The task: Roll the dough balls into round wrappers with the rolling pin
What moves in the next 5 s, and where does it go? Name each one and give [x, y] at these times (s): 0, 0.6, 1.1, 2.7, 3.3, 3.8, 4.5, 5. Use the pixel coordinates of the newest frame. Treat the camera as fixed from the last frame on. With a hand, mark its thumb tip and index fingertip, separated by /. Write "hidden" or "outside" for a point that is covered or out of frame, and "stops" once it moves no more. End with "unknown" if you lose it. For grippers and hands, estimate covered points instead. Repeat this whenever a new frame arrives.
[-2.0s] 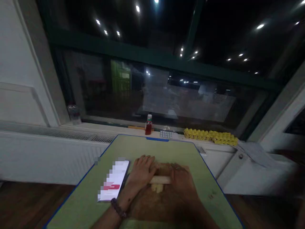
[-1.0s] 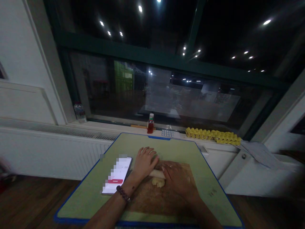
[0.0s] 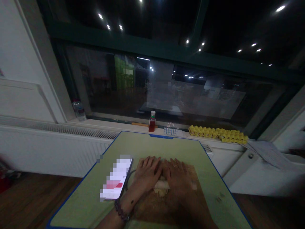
wooden rolling pin: [168, 186] [167, 194] [166, 202] [176, 166] [168, 186] [165, 179] [164, 175] [168, 177]
pale yellow piece of dough: [162, 190] [162, 183] [162, 187] hidden [162, 189] [160, 183] stops
left hand: [159, 169]/[162, 163] [161, 181]/[162, 167] [157, 192]/[161, 173] unknown
right hand: [169, 169]/[166, 162] [168, 183]/[166, 170] [167, 205]/[166, 182] [183, 174]/[180, 169] [172, 190]/[169, 180] [172, 178]/[166, 168] [165, 165]/[163, 161] [164, 166]/[163, 164]

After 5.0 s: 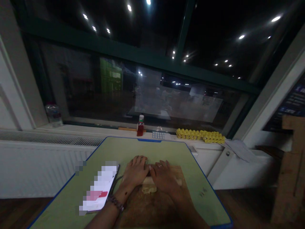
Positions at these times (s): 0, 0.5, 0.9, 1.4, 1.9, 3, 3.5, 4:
wooden rolling pin: [156, 181] [155, 186] [154, 194] [155, 185] [165, 157] [170, 168] [195, 182] hidden
pale yellow piece of dough: [149, 188] [149, 191] [150, 185] [152, 180] [151, 181] [151, 189] [153, 186] [149, 186]
left hand: [147, 166]/[147, 160] [148, 169]/[150, 162] [146, 176]/[149, 166] [148, 172]/[150, 169] [145, 170]/[145, 162] [154, 197]/[153, 178] [159, 189]/[155, 182] [159, 181]/[156, 180]
right hand: [152, 170]/[151, 168] [156, 177]/[151, 171] [154, 184]/[151, 172] [156, 184]/[154, 168] [171, 165]/[171, 159] [179, 177]/[176, 172] [200, 190]/[201, 191] unknown

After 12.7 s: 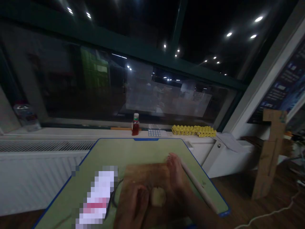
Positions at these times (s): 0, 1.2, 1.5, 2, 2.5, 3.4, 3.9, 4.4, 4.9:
wooden rolling pin: [196, 184] [184, 171] [178, 172] [165, 177] [160, 184] [157, 185] [155, 185] [155, 184] [157, 190]
pale yellow piece of dough: [158, 197] [158, 188] [160, 190] [156, 187] [154, 194] [155, 195] stops
left hand: [148, 196]/[146, 189] [160, 191]/[160, 183] [162, 191]/[162, 185] [152, 186]/[152, 185] [143, 175]/[143, 172] [144, 184]/[147, 172] [140, 180]/[141, 166] [140, 178]/[141, 164] [141, 188]/[145, 175]

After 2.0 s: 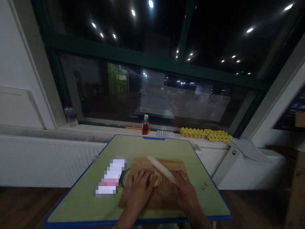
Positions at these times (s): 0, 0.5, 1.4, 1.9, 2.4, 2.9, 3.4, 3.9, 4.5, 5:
wooden rolling pin: [165, 172] [160, 176] [158, 177] [157, 176] [156, 176] [158, 183] [160, 183] [179, 166] [172, 172] [158, 177]
pale yellow piece of dough: [157, 179] [155, 184] [155, 186] [155, 187] [154, 186] [155, 187] [154, 184] [155, 183] [156, 179] [154, 183]
left hand: [153, 177]/[154, 177] [145, 164]/[145, 163] [147, 175]/[151, 166] [144, 172]/[147, 160] [145, 169]/[146, 158] [144, 178]/[149, 168] [147, 178]/[151, 166] [153, 195]/[158, 174] [161, 182]/[152, 174] [149, 159]/[148, 153]
right hand: [174, 182]/[170, 173] [166, 185]/[163, 173] [162, 167]/[159, 163] [161, 168]/[156, 163] [160, 166]/[156, 157] [163, 177]/[159, 167] [166, 187]/[163, 178] [186, 181]/[182, 177] [180, 184]/[178, 178] [167, 180]/[164, 174]

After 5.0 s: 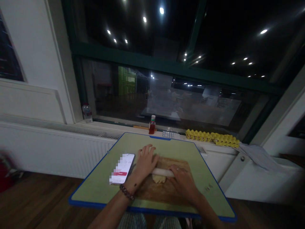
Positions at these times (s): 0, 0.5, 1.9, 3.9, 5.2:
wooden rolling pin: [164, 172] [164, 174] [166, 172] [170, 165] [166, 167]
pale yellow piece of dough: [159, 178] [156, 175] [158, 171] stops
left hand: [155, 156]/[155, 150] [154, 164]/[155, 161] [155, 160]/[154, 151] [157, 149]/[157, 153] [140, 153]/[141, 145]
right hand: [172, 177]/[169, 171] [168, 163]/[165, 161] [166, 157]/[166, 151] [182, 169]/[180, 165] [176, 174]/[173, 169]

